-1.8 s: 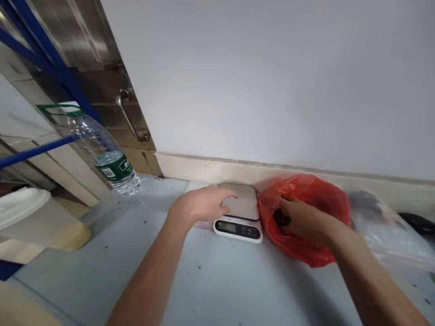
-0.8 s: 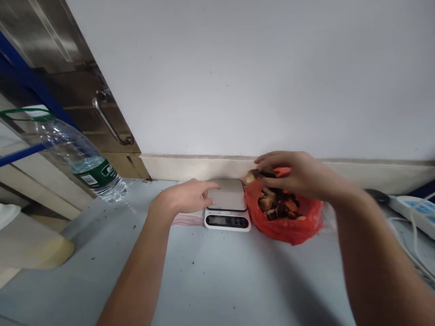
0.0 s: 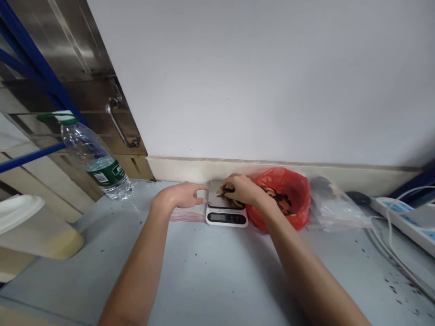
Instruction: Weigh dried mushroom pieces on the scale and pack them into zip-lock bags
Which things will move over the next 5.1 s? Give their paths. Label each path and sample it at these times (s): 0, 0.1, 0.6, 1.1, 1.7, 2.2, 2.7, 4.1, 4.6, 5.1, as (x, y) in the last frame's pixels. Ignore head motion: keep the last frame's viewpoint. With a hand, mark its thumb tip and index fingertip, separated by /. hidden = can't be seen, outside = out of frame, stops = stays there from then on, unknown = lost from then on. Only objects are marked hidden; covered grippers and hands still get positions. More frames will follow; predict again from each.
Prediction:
bunch of dried mushroom pieces: (228, 192) (228, 194) (224, 193) (224, 193) (224, 193) (224, 193) (224, 193) (191, 201) (182, 206) (208, 204)
clear zip-lock bag: hidden hidden hidden (190, 197) (190, 188) (202, 178) (196, 189) (197, 184) (197, 192) (213, 191)
left hand: (204, 200)/(208, 191) (203, 199)/(207, 190) (189, 215)/(194, 204) (180, 208)/(188, 210) (182, 189)/(189, 190) (214, 181)/(212, 165) (201, 203)/(202, 175) (215, 190)/(210, 171) (206, 202)/(210, 180) (221, 180)/(226, 162)
right hand: (228, 194)/(222, 192) (226, 197)/(221, 189) (244, 206)/(236, 198) (242, 192)/(236, 191) (243, 187)/(238, 189) (214, 180)/(219, 189) (231, 195)/(224, 179) (222, 158)/(217, 154) (219, 184)/(215, 182) (227, 178)/(231, 180)

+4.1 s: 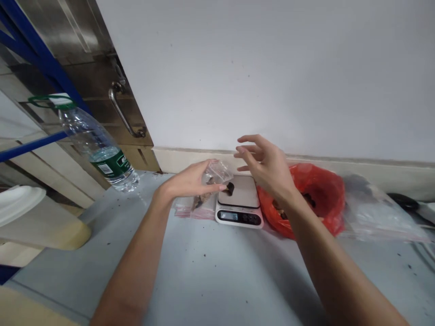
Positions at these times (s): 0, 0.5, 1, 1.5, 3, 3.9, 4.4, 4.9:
bunch of dried mushroom pieces: (201, 199) (190, 204) (224, 207) (248, 200) (240, 198) (375, 152) (362, 167) (353, 178)
clear zip-lock bag: (210, 182) (209, 188) (235, 192) (258, 191) (250, 189) (434, 159) (406, 203) (406, 203)
left hand: (227, 187)/(221, 165) (217, 199)/(220, 174) (239, 177)/(243, 154) (240, 169)/(237, 175) (232, 162)/(228, 172) (311, 184)/(312, 190) (291, 203)/(291, 207) (274, 197)/(274, 199)
right hand: (237, 150)/(231, 145) (232, 179)/(226, 177) (248, 176)/(251, 177) (252, 172)/(263, 168) (268, 169)/(272, 175) (408, 172)/(372, 146) (345, 181)/(327, 180) (279, 205)/(287, 196)

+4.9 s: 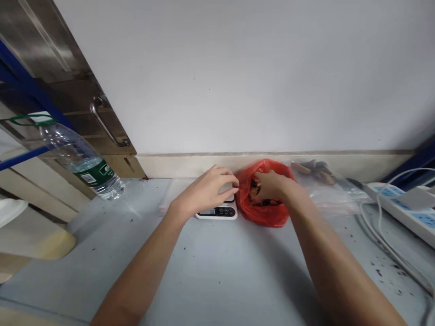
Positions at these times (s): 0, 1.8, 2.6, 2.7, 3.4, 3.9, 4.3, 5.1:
bunch of dried mushroom pieces: hidden hidden hidden hidden (262, 186) (239, 172) (211, 187) (212, 189)
left hand: (236, 189)/(239, 191) (232, 186)/(236, 190) (226, 184)/(231, 188) (225, 184)/(231, 187) (220, 184)/(226, 188) (199, 192)/(204, 184) (191, 195)/(195, 184) (186, 195)/(190, 185)

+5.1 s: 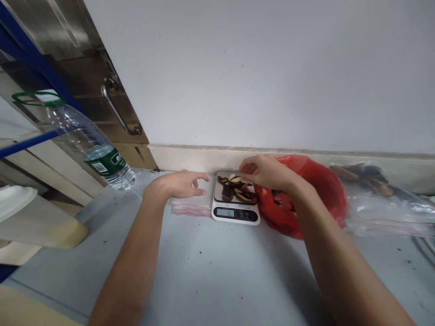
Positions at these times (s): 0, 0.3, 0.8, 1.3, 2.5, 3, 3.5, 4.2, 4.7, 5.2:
dark dried mushroom piece: hidden (237, 179) (236, 176) (240, 174) (257, 162) (288, 173) (281, 169) (239, 183) hidden hidden
clear zip-lock bag: hidden hidden hidden hidden (192, 196) (193, 195) (194, 195) (194, 194) (198, 183) (215, 169)
left hand: (202, 193)/(205, 181) (201, 202)/(200, 189) (202, 198)/(203, 183) (190, 209)/(197, 197) (184, 198)/(192, 202) (186, 187)/(195, 192) (186, 187)/(195, 192) (188, 189)/(198, 193) (192, 179)/(201, 176) (228, 179)/(226, 147)
right hand: (244, 178)/(239, 179) (239, 185)/(230, 177) (241, 181)/(235, 181) (246, 180)/(242, 177) (256, 168)/(262, 166) (284, 176)/(297, 175) (278, 178)/(287, 177) (252, 182)/(246, 185) (257, 175)/(255, 176) (234, 171)/(234, 178)

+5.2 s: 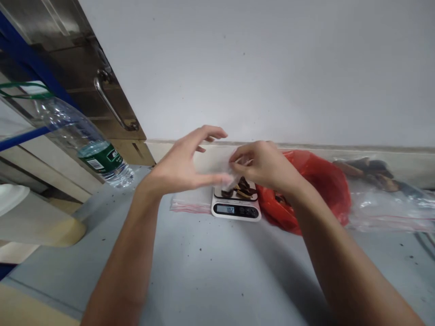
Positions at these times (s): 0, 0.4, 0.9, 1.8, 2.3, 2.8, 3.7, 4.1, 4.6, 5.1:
bunch of dried mushroom pieces: (237, 189) (237, 189) (238, 182) (228, 152) (193, 199) (182, 198) (187, 193) (180, 197) (235, 206) (250, 195)
clear zip-lock bag: (214, 165) (217, 169) (211, 179) (209, 181) (205, 178) (199, 181) (198, 177) (195, 183) (235, 184) (254, 179)
left hand: (228, 175)/(226, 141) (221, 187)/(223, 153) (213, 193)/(214, 166) (228, 190)/(227, 166) (222, 181)/(220, 154) (205, 187)/(206, 165) (207, 180)/(206, 159) (203, 188)/(206, 171) (224, 162)/(222, 136) (237, 162)/(233, 165)
right hand: (234, 167)/(234, 174) (228, 164)/(232, 163) (246, 189)/(239, 188) (222, 161)/(229, 152) (229, 152)/(230, 147) (237, 182)/(228, 181) (226, 163)/(215, 161) (222, 171)/(210, 171) (236, 163)/(248, 165) (259, 162)/(262, 152)

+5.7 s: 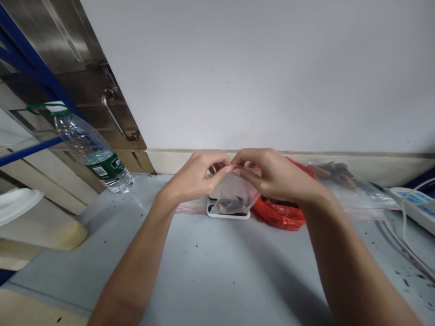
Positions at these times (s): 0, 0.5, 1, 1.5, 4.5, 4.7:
bunch of dried mushroom pieces: (229, 205) (220, 188) (253, 177) (336, 165) stops
clear zip-lock bag: (233, 190) (229, 175) (269, 162) (354, 176) stops
left hand: (230, 168)/(228, 178) (206, 153)/(204, 161) (268, 141)/(274, 141) (290, 193)/(293, 199) (247, 205)/(258, 217) (227, 194)/(231, 200)
right hand: (234, 170)/(233, 178) (265, 166)/(267, 170) (265, 163)/(256, 168) (348, 194)/(329, 173) unknown

